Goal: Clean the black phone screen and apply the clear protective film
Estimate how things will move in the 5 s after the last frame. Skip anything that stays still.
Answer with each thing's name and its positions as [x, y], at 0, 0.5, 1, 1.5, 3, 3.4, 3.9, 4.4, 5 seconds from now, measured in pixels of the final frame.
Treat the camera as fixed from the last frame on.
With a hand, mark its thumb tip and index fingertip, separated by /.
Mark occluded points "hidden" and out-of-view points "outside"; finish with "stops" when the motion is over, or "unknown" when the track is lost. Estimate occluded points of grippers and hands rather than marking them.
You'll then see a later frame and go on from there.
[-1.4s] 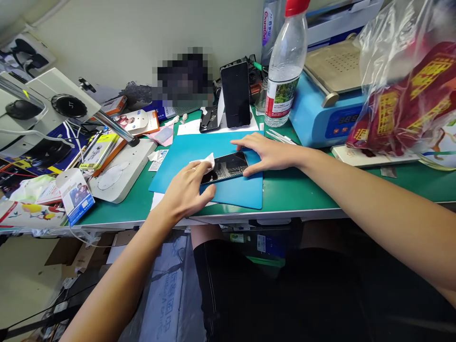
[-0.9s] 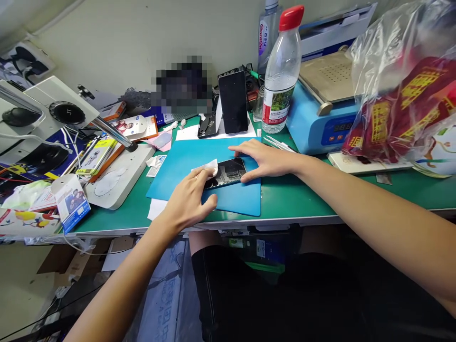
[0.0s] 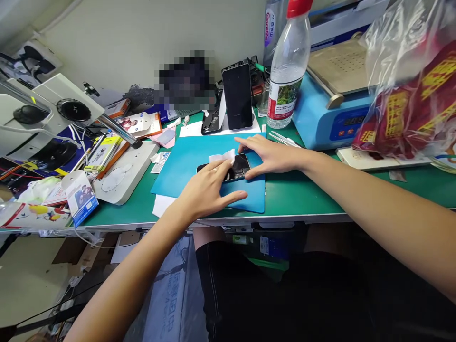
white cleaning wipe: [224, 158] [213, 174] [192, 172] [217, 163] [214, 159] [214, 156] [219, 158] [199, 171] [236, 156]
left hand: [247, 193]/[235, 162] [234, 215]/[227, 177] [210, 192]/[207, 176] [237, 181]/[228, 166] [225, 170]/[221, 160] [238, 176]/[226, 159] [249, 182]/[229, 161] [225, 192]/[214, 172] [274, 183]/[246, 156]
right hand: [243, 180]/[228, 139] [243, 180]/[226, 140] [242, 178]/[225, 142] [242, 179]/[225, 141] [242, 178]/[225, 139] [243, 177]/[226, 140] [242, 178]/[226, 140] [243, 181]/[225, 144] [248, 141]/[229, 140]

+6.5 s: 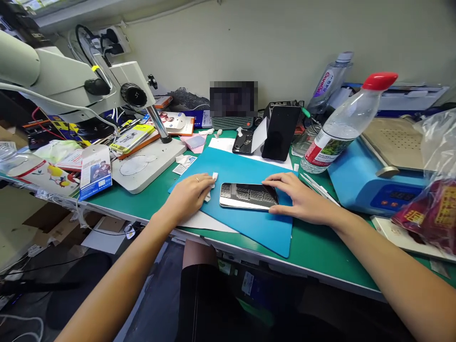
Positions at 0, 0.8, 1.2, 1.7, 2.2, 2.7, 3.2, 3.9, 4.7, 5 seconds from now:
white cleaning wipe: [212, 181] [218, 174] stops
right hand: [267, 212]/[257, 184] [262, 170]/[269, 155] [279, 158]/[296, 150] [275, 155]/[286, 157] [271, 157]/[286, 156] [231, 182]/[224, 184] [225, 182]/[225, 188] [206, 185]/[222, 183] [201, 197]/[221, 184] [201, 196]/[221, 183]

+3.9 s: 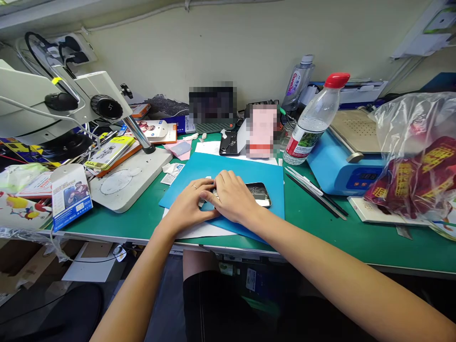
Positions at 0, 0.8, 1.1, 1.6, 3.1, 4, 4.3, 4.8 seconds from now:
white cleaning wipe: [208, 178] [208, 178] [208, 178] [208, 178] hidden hidden hidden [204, 192]
left hand: [218, 208]/[220, 188] [218, 210]/[218, 187] [218, 210]/[218, 187] [218, 210]/[218, 187] [218, 210]/[219, 189] [217, 210]/[219, 184] [218, 208]/[218, 184] [220, 196]/[215, 185]
right hand: [198, 191]/[214, 187] [195, 204]/[213, 187] [194, 203]/[213, 187] [194, 204]/[212, 187] [195, 205]/[212, 189] [195, 201]/[211, 186] [194, 200]/[211, 187] [220, 176]/[226, 174]

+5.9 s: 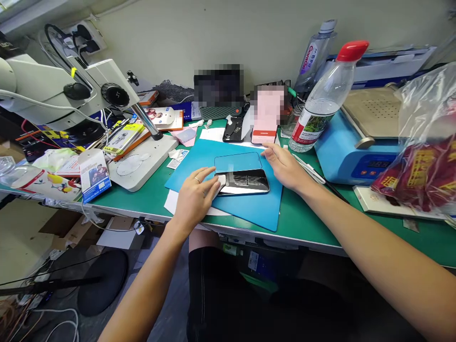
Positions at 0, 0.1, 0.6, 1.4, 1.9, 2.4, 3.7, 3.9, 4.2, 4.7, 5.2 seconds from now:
white cleaning wipe: [220, 181] [221, 180] [223, 179] [241, 181] [216, 183] [261, 180] [256, 178] [239, 183] [230, 180] [226, 186] [264, 180]
left hand: [217, 182]/[221, 178] [223, 189]/[226, 178] [238, 200]/[236, 182] [271, 217]/[261, 183] [234, 203]/[226, 176] [295, 208]/[270, 177] [297, 205]/[265, 174] [267, 208]/[247, 179] [262, 203]/[241, 175] [245, 207]/[234, 181] [290, 204]/[275, 179]
right hand: [265, 147]/[257, 145] [267, 147]/[257, 146] [270, 146]/[256, 151] [273, 146]/[257, 145] [276, 144]/[258, 147] [278, 144]/[258, 149] [278, 143]/[259, 150] [278, 143]/[258, 149] [280, 144]/[257, 146] [277, 143]/[258, 148] [281, 144]/[259, 150]

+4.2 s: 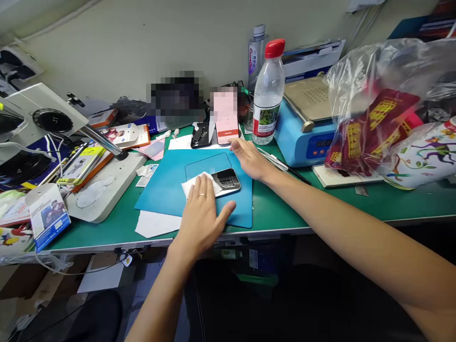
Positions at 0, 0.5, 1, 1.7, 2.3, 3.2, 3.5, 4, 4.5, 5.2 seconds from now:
white cleaning wipe: [201, 184] [197, 192] [234, 178] [231, 175] [223, 179] [223, 185] [202, 181] [195, 194] [214, 184] [222, 182]
left hand: [235, 200]/[212, 177] [218, 209]/[206, 185] [260, 195]/[245, 174] [264, 193]/[242, 170] [255, 198]/[230, 173] [250, 208]/[228, 179] [234, 198]/[212, 176] [220, 208]/[207, 184] [243, 202]/[224, 177] [259, 202]/[234, 174]
right hand: [235, 140]/[222, 145] [234, 140]/[223, 148] [236, 139]/[225, 149] [237, 141]/[222, 141] [241, 140]/[227, 134] [241, 141]/[225, 135] [244, 137]/[226, 135] [238, 141]/[224, 137] [235, 140]/[225, 143] [242, 132]/[228, 142]

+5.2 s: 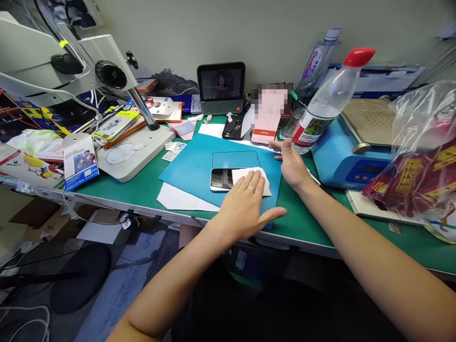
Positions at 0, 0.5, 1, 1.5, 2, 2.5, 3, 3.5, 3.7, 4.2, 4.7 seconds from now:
white cleaning wipe: [251, 180] [229, 176] [225, 184] [258, 177] [245, 174] [219, 175] [197, 172] [191, 169] [189, 167] [184, 165] [184, 165]
clear screen protector film: [236, 161] [236, 161] [236, 161] [236, 161] [236, 161] [236, 161] [236, 161] [237, 157] [236, 159] [240, 173] [235, 179]
left hand: [288, 210]/[264, 176] [270, 210]/[238, 171] [262, 222]/[235, 180] [303, 216]/[269, 176] [284, 198]/[255, 170] [243, 195]/[227, 171] [189, 172]/[199, 175] [210, 146]/[213, 152] [213, 146]/[214, 157] [223, 166]/[220, 166] [223, 182]/[224, 167]
right hand: [291, 137]/[264, 143] [286, 137]/[262, 144] [287, 138]/[264, 143] [288, 138]/[265, 143] [288, 137]/[264, 144] [263, 147]/[263, 141] [252, 146]/[248, 141] [250, 143]/[250, 149] [255, 150]/[254, 154] [261, 169]/[259, 172] [257, 185]/[253, 187]

